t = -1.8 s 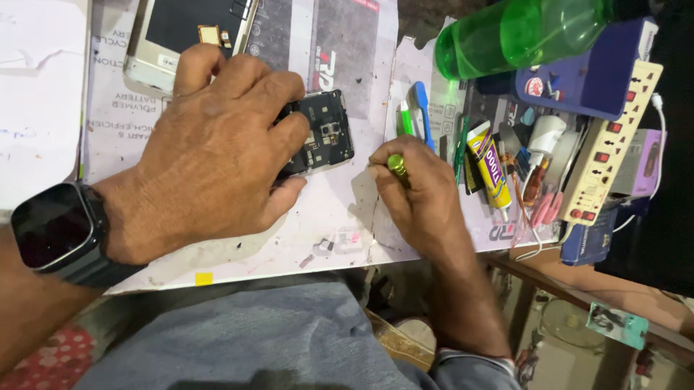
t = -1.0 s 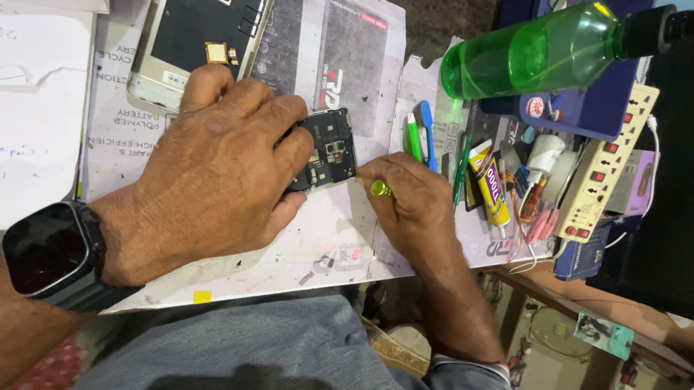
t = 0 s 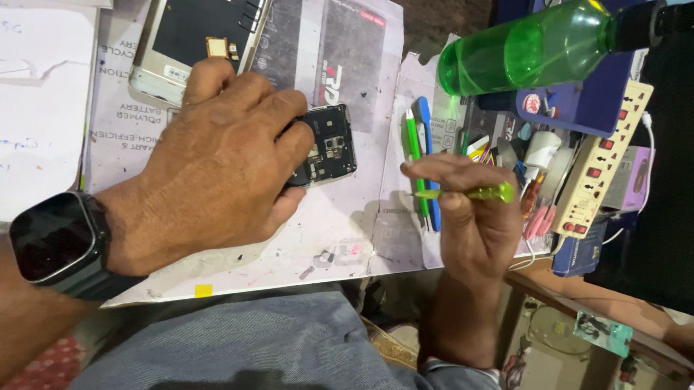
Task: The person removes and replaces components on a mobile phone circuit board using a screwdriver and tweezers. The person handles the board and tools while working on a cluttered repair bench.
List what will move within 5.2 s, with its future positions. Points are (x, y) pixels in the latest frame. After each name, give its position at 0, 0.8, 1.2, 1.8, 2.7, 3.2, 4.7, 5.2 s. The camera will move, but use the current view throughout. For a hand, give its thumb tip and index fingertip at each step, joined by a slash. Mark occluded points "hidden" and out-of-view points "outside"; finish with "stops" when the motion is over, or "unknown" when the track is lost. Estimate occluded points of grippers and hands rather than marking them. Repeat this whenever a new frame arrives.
yellow-green precision screwdriver: (461, 194) (419, 173) (417, 174) (418, 172) (415, 175) (408, 181) (400, 175) (403, 177)
right hand: (444, 187)/(445, 176) (420, 174)/(460, 162) (418, 171)/(459, 160) (403, 167)/(457, 150) (403, 180)/(444, 156) (401, 184)/(439, 164) (402, 183)/(428, 164) (393, 174)/(415, 147)

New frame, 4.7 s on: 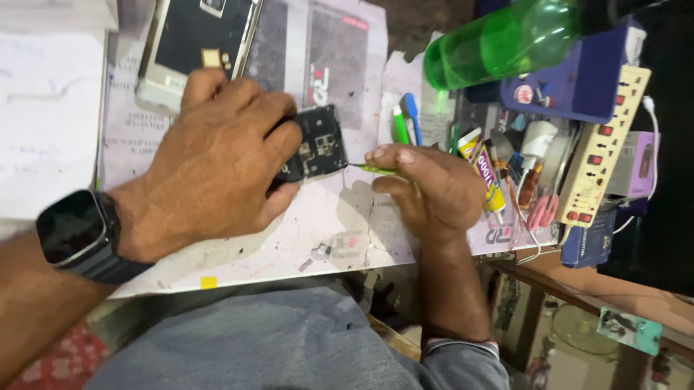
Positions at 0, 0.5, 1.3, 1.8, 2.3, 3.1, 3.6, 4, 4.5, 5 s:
yellow-green precision screwdriver: (382, 170) (384, 172) (388, 174) (387, 170) (385, 172) (394, 178) (391, 175) (372, 172) (341, 170) (341, 169)
left hand: (292, 187)/(288, 135) (293, 196)/(293, 139) (289, 188)/(287, 136) (288, 190)/(285, 138) (290, 191)/(286, 139) (288, 189)/(286, 137) (287, 190)/(286, 138) (285, 188)/(284, 138) (275, 182)/(276, 129) (272, 183)/(281, 136)
right hand: (386, 178)/(404, 157) (377, 170)/(390, 142) (380, 173)/(397, 150) (387, 171)/(396, 146) (386, 168)/(404, 150) (382, 172)/(401, 151) (374, 173)/(398, 155) (381, 180)/(390, 165) (368, 170)/(381, 170) (381, 171)/(363, 167)

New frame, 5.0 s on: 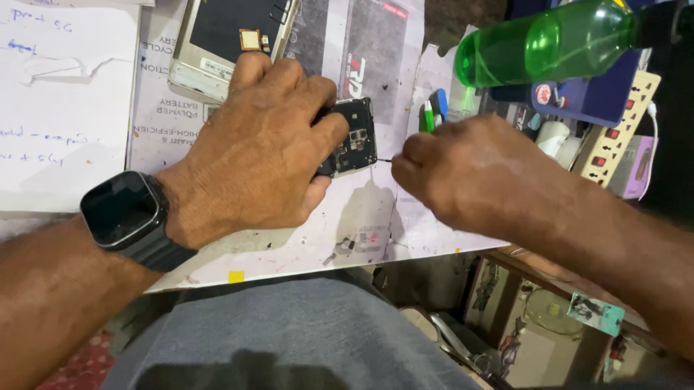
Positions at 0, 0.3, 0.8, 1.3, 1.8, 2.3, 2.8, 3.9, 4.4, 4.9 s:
yellow-green precision screwdriver: (387, 161) (381, 164) (523, 188) (472, 183) (498, 181) outside outside outside outside (412, 65)
left hand: (316, 174)/(329, 124) (323, 179)/(328, 126) (325, 184)/(329, 131) (330, 185)/(336, 132) (338, 196)/(343, 145) (336, 203)/(327, 194) (334, 227)/(319, 219) (326, 227)/(313, 219) (323, 229)/(313, 222) (323, 237)/(311, 227)
right hand: (430, 166)/(411, 161) (425, 170)/(420, 167) (492, 216)/(509, 175) (458, 181)/(468, 172) (472, 183)/(489, 169) (302, 30)/outside (297, 4)/outside outside outside (388, 84)/(380, 75)

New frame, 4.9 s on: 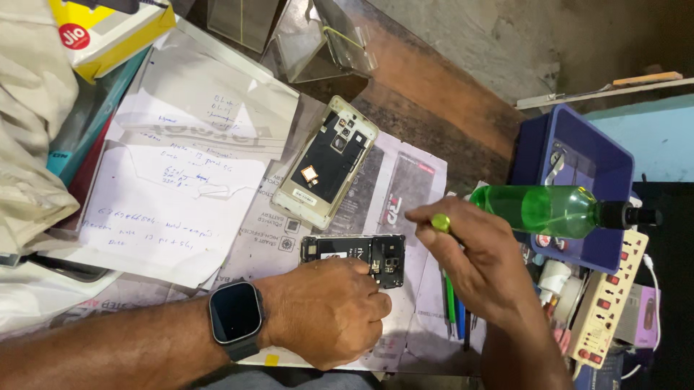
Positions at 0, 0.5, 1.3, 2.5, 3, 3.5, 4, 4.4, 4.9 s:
yellow-green precision screwdriver: (438, 222) (493, 257) (522, 270) (508, 282) (512, 280) (505, 281) (444, 281) (390, 245) (310, 225)
left hand: (357, 344)/(348, 333) (372, 278)/(341, 288) (367, 240)/(342, 254) (354, 224)/(323, 244) (356, 223)/(325, 239) (335, 214)/(308, 233) (352, 223)/(297, 240) (291, 194)/(301, 184) (291, 167)/(287, 161)
right hand: (420, 233)/(414, 224) (536, 252)/(494, 239) (567, 275)/(530, 263) (554, 296)/(531, 278) (547, 290)/(517, 270) (543, 295)/(515, 270) (433, 282)/(421, 273) (366, 247)/(361, 243) (321, 221)/(315, 214)

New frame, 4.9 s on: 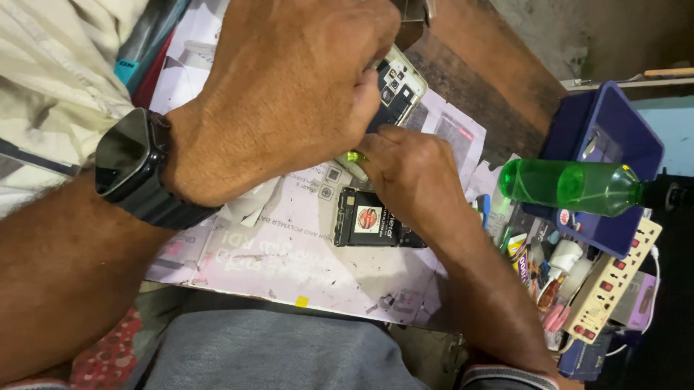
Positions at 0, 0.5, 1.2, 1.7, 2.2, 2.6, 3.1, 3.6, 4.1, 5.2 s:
yellow-green precision screwdriver: (352, 157) (369, 167) (471, 206) (472, 192) (479, 203) (422, 190) (418, 180) (416, 178) (423, 184) (417, 178)
left hand: (365, 71)/(364, 59) (404, 92)/(414, 90) (386, 249)/(402, 196) (388, 243)/(411, 191) (389, 246)/(413, 178) (388, 231)/(395, 194) (379, 213)/(378, 195) (378, 213)/(386, 192) (379, 216)/(388, 194) (379, 217)/(381, 197)
right hand: (364, 155)/(360, 146) (385, 164)/(393, 153) (452, 209)/(455, 204) (455, 199)/(458, 194) (458, 209)/(460, 202) (421, 193)/(417, 184) (407, 188)/(409, 181) (407, 194)/(411, 186) stops

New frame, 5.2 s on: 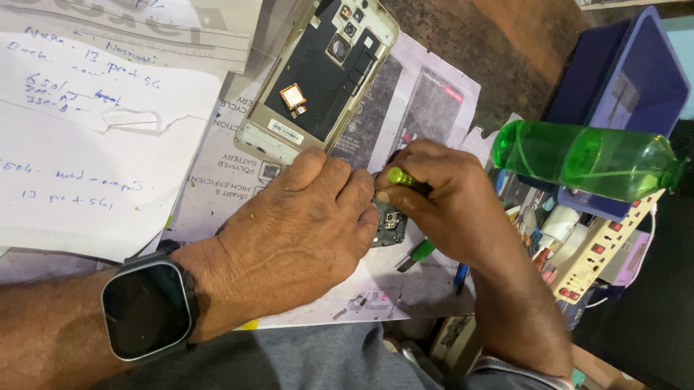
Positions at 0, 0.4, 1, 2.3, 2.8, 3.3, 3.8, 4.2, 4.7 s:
yellow-green precision screwdriver: (395, 175) (393, 175) (396, 180) (505, 247) (409, 213) (373, 207) (383, 197) (401, 203) (373, 219)
left hand: (345, 235)/(348, 205) (347, 233)/(356, 194) (344, 227)/(361, 204) (342, 263)/(361, 207) (340, 261)/(358, 209) (340, 258)/(344, 216) (341, 261)/(354, 212) stops
right hand: (380, 197)/(380, 186) (382, 195)/(384, 186) (380, 194)/(378, 178) (474, 247)/(475, 231) (407, 209)/(397, 192) (387, 200)/(374, 181) (383, 183)/(370, 173) (384, 199)/(381, 185) (386, 204)/(382, 187)

